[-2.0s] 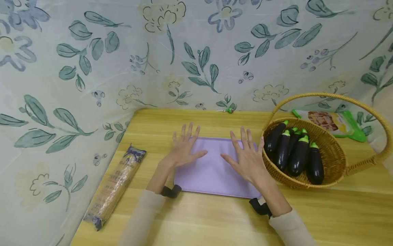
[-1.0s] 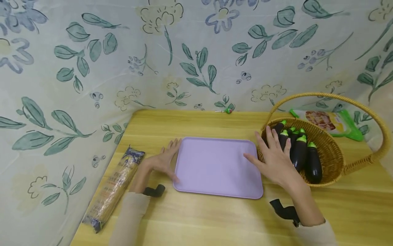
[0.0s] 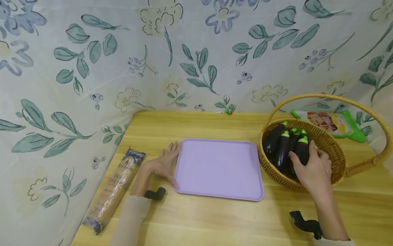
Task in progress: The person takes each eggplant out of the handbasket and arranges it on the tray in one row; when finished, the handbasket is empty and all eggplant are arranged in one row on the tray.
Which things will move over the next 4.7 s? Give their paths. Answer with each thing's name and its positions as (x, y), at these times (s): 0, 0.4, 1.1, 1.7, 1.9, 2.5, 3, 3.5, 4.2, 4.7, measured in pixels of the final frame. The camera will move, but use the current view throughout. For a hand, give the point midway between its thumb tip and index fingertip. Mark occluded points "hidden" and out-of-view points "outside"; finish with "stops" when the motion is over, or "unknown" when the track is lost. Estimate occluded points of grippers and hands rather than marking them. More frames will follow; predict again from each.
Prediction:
dark purple eggplant with green stem: (300, 153) (300, 152) (297, 153) (283, 151) (265, 152) (202, 163) (186, 164) (184, 163) stops
right hand: (307, 146) (307, 148) (305, 150) (293, 147) (273, 148) (206, 156) (189, 157) (186, 156) stops

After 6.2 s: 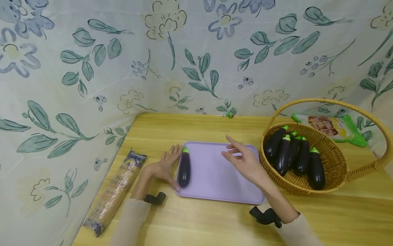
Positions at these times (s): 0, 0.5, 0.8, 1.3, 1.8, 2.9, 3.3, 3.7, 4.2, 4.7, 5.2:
dark purple eggplant with green stem: (283, 155) (283, 155) (283, 155) (283, 155) (283, 155) (283, 157) (285, 158) (289, 156) (286, 151) (265, 155) (224, 163)
right hand: (227, 144) (267, 132) (287, 132) (291, 144) (291, 146) (290, 150) (294, 151) (296, 146) (294, 141) (270, 145) (227, 154)

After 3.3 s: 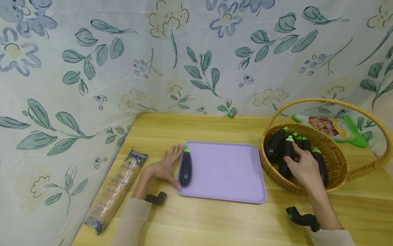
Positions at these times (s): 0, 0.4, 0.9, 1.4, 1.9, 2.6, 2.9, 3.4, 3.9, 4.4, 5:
dark purple eggplant with green stem: (286, 156) (290, 154) (287, 148) (266, 152) (225, 160) (199, 164) (196, 165) stops
right hand: (294, 148) (297, 144) (294, 138) (271, 142) (228, 151) (202, 156) (200, 157) (201, 158) (198, 160) stops

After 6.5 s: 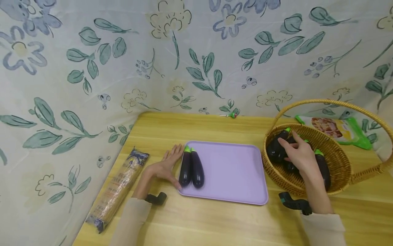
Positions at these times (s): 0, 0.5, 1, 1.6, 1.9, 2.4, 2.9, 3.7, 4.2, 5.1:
dark purple eggplant with green stem: (277, 145) (277, 144) (277, 143) (280, 147) (285, 153) (264, 158) (217, 165) (209, 167) (209, 168) (212, 165)
right hand: (291, 134) (284, 136) (283, 135) (286, 138) (290, 146) (268, 153) (219, 162) (210, 165) (211, 166) (215, 162)

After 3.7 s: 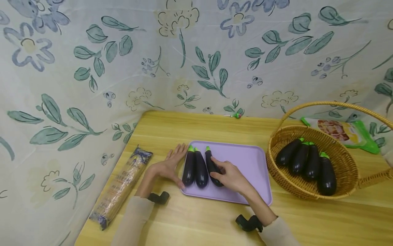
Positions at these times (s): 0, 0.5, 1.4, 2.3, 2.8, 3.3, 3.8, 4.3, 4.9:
dark purple eggplant with green stem: (312, 163) (312, 163) (312, 163) (312, 163) (312, 163) (312, 163) (312, 163) (314, 156) (316, 149)
right hand: (214, 165) (215, 167) (219, 162) (219, 162) (241, 157) (321, 144) (325, 148) unknown

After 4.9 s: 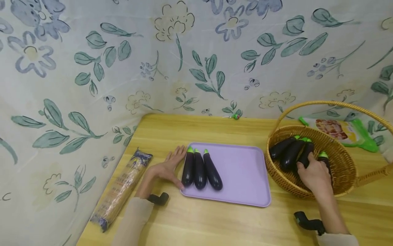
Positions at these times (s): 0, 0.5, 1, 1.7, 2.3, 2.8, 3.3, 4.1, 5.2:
dark purple eggplant with green stem: (305, 157) (306, 154) (301, 154) (266, 158) (228, 169) (224, 170) stops
right hand: (310, 156) (315, 153) (309, 153) (271, 158) (232, 170) (228, 171) (226, 174) (226, 171) (269, 148)

